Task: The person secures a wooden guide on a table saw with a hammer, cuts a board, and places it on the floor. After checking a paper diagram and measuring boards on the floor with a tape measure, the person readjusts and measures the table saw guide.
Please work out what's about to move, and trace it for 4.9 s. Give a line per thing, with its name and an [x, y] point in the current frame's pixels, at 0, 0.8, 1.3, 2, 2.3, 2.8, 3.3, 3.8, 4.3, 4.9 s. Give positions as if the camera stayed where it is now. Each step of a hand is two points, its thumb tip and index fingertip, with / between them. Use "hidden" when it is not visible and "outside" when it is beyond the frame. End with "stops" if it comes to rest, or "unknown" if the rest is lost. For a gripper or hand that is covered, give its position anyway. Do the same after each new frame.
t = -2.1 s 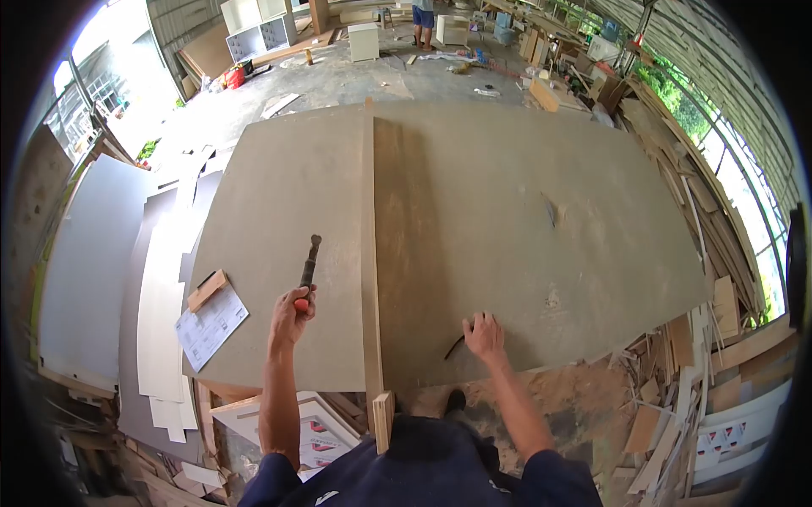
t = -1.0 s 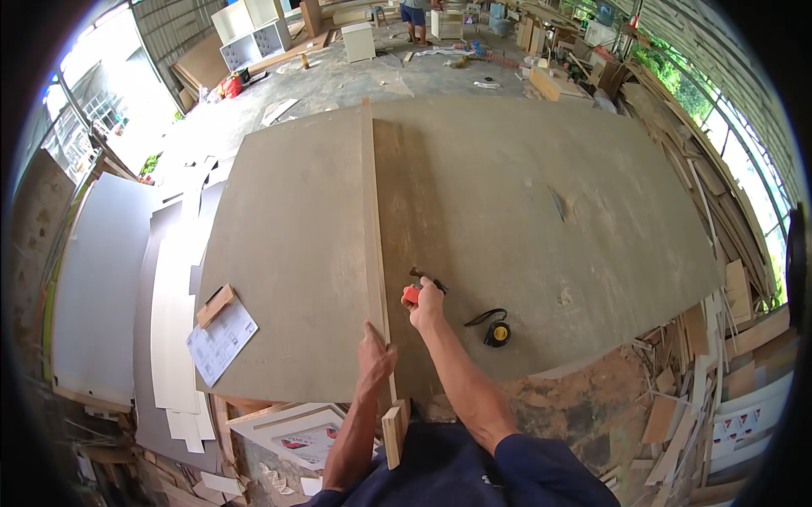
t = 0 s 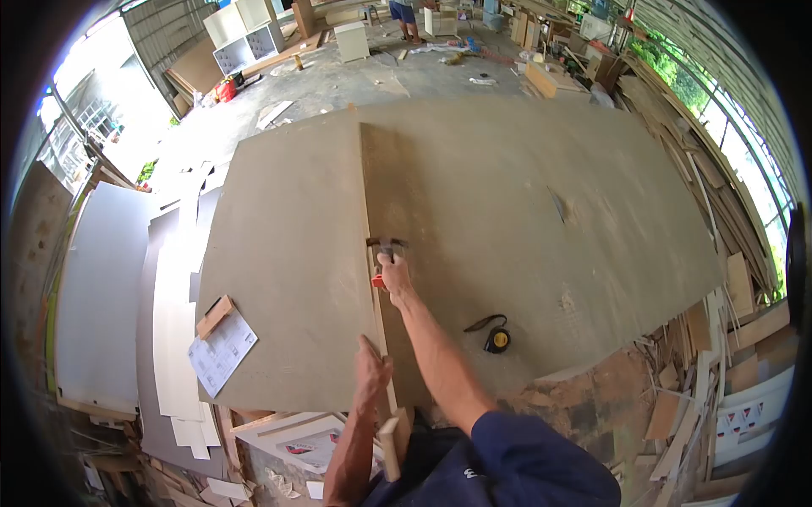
claw hammer with black and red handle: [384, 260] [405, 386] [421, 370] [408, 372] [414, 335] [385, 278] [380, 270] [383, 280] [354, 277] [394, 344]
long T-shaped wooden saw guide: [367, 269] [367, 279] [367, 276] [358, 283] [349, 317] [364, 339] [353, 337] [346, 337] [331, 336] [298, 274]
left hand: [384, 357]/[368, 345] [375, 336]/[368, 347] [373, 336]/[356, 335] [371, 356]/[344, 336] [353, 423]/[326, 395] [361, 503]/[338, 484] [352, 503]/[331, 486] [346, 502]/[326, 486] [339, 497]/[321, 481] [322, 372]/[302, 351]
right hand: [390, 250]/[387, 257] [410, 375]/[407, 380] [414, 365]/[407, 371] [400, 366]/[396, 368] [412, 323]/[407, 334] [398, 273]/[391, 281] [383, 265]/[378, 277] [379, 271]/[371, 281] [358, 272]/[356, 284] [391, 344]/[397, 353]

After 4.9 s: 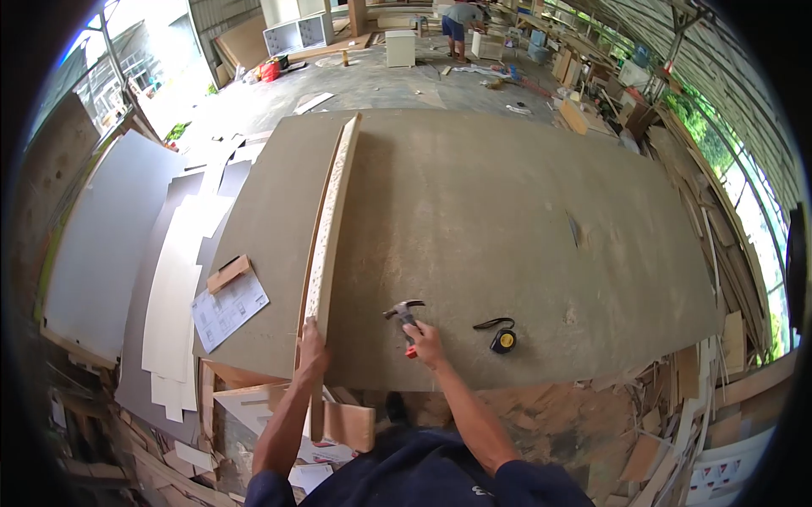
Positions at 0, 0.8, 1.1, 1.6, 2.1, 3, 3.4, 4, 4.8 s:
claw hammer with black and red handle: [407, 326] [431, 348] [427, 345] [420, 343] stops
black and yellow tape measure: [504, 341] [504, 341] [504, 341] [504, 341] [500, 342] [602, 282] [587, 261] [604, 245] [604, 247]
long T-shaped wooden saw guide: [324, 247] [335, 253] [338, 246] [338, 242] [324, 249] [324, 249] [324, 249] [324, 249] [311, 231]
left hand: [329, 344]/[313, 320] [345, 346]/[312, 322] [345, 338]/[313, 313] [343, 340]/[314, 312] [435, 332]/[424, 315] [420, 266]/[411, 258] [439, 248]/[442, 250] [408, 239]/[409, 240] [312, 323]/[293, 322]
right hand: [405, 325]/[408, 336] [435, 348]/[432, 357] [429, 345]/[427, 352] [444, 332]/[455, 324] [495, 348]/[503, 326] [600, 284]/[600, 278] [586, 261]/[584, 257] [601, 246]/[601, 241] [600, 247]/[599, 242]

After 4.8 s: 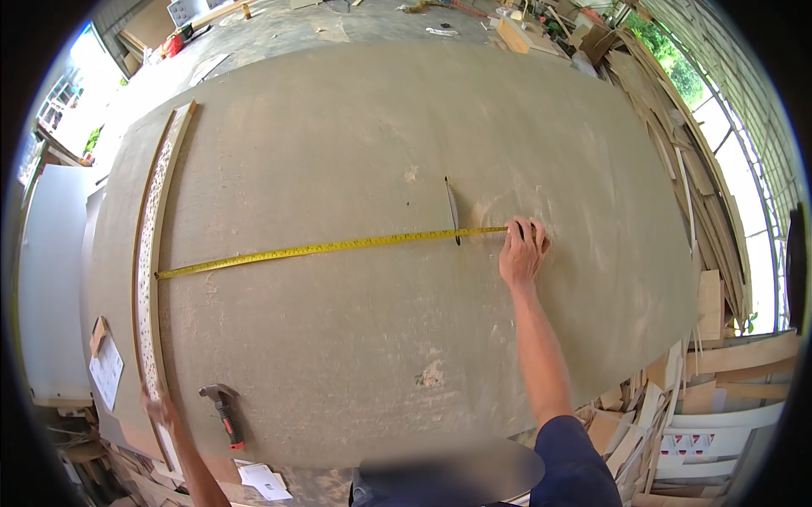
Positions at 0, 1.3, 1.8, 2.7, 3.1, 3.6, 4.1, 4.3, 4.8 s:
black and yellow tape measure: [521, 231] [510, 228] [510, 228] [506, 226] [502, 225] stops
long T-shaped wooden saw guide: [148, 264] [141, 254] stops
left hand: [156, 382]/[143, 382] [159, 410]/[153, 414] [161, 410]/[154, 415] [155, 411]/[145, 410] [154, 411]/[144, 412] [152, 410]/[143, 411] stops
right hand: [511, 235]/[509, 227] [498, 230]/[498, 222] [497, 231]/[497, 223] [492, 228]/[493, 221] [488, 227]/[488, 220] stops

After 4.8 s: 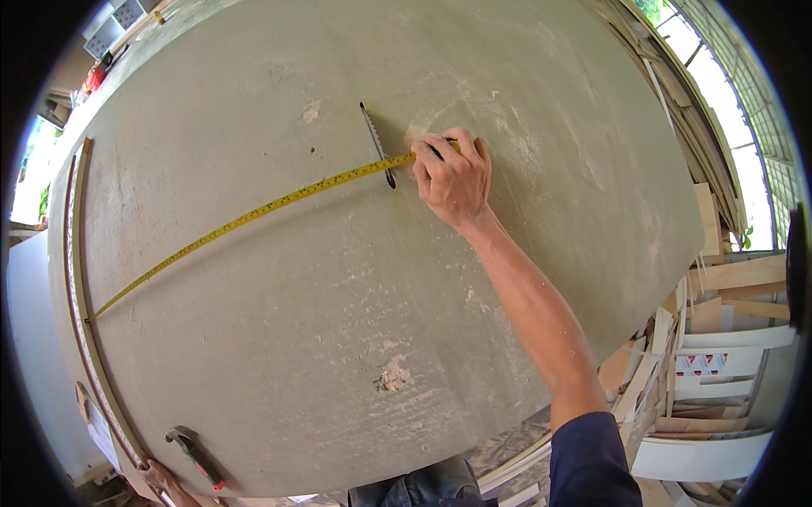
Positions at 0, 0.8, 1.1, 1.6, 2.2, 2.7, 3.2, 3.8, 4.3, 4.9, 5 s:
left hand: [143, 458]/[139, 460] [140, 454]/[136, 455] [138, 453]/[134, 453] [116, 376]/[110, 368] [226, 223]/[227, 220] stops

